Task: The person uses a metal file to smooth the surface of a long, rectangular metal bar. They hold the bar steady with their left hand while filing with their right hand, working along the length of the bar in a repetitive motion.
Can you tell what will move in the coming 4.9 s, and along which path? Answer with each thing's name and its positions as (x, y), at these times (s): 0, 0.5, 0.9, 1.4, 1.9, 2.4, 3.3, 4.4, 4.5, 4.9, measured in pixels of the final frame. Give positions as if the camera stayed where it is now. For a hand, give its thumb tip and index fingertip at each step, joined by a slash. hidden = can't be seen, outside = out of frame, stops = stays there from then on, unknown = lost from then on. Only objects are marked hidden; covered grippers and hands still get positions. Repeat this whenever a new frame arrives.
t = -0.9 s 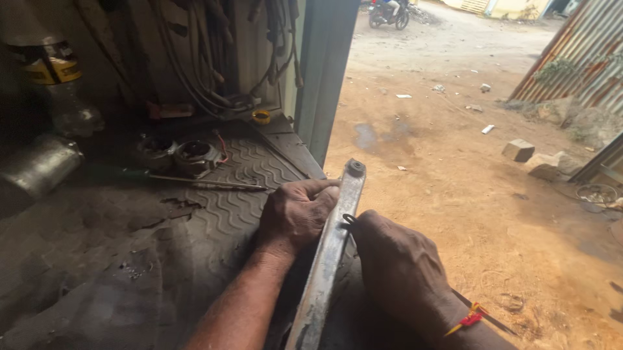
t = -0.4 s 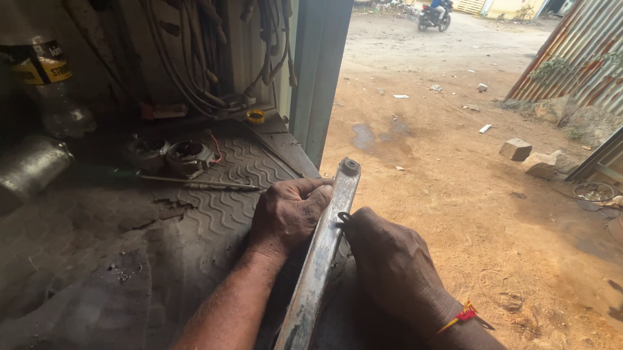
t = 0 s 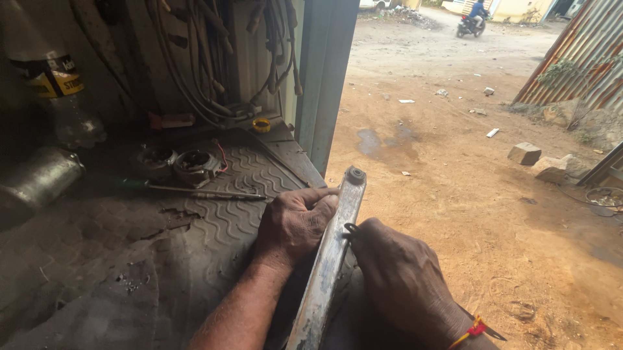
flat dark metal file blade: (424, 283) (426, 276) (446, 280) (438, 280) (432, 269) (437, 282) (441, 284) (442, 279) (448, 288) (439, 273)
long rectangular metal bar: (330, 259) (331, 255) (333, 255) (334, 258) (332, 264) (333, 263) (329, 260) (324, 268) (326, 263) (315, 273)
right hand: (358, 242)/(365, 246) (373, 234)/(362, 219) (365, 222)/(365, 216) (352, 231)/(354, 230) (350, 220)/(353, 222) (352, 227)/(358, 231) (350, 230)/(357, 228) (358, 220)/(369, 229) (358, 231)/(359, 232) (350, 219)/(353, 221)

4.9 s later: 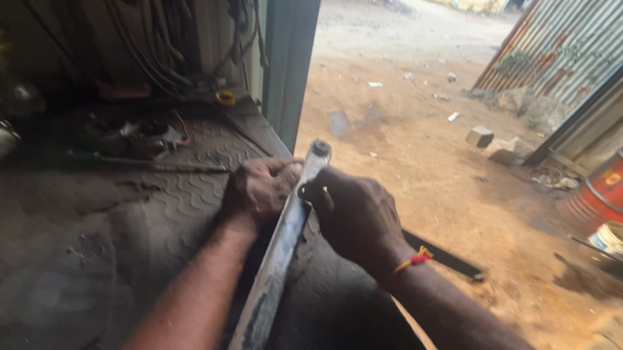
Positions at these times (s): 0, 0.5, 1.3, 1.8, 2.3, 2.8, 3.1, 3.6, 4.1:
flat dark metal file blade: (394, 234) (393, 235) (399, 250) (395, 238) (393, 239) (400, 247) (399, 222) (404, 230) (398, 209)
right hand: (313, 189)/(317, 191) (312, 195)/(320, 199) (312, 202)/(323, 212) (319, 191)/(316, 198) (314, 196)/(321, 199) (311, 202)/(320, 208) (319, 172)/(318, 171) (315, 180)/(316, 183) (320, 162)/(317, 157)

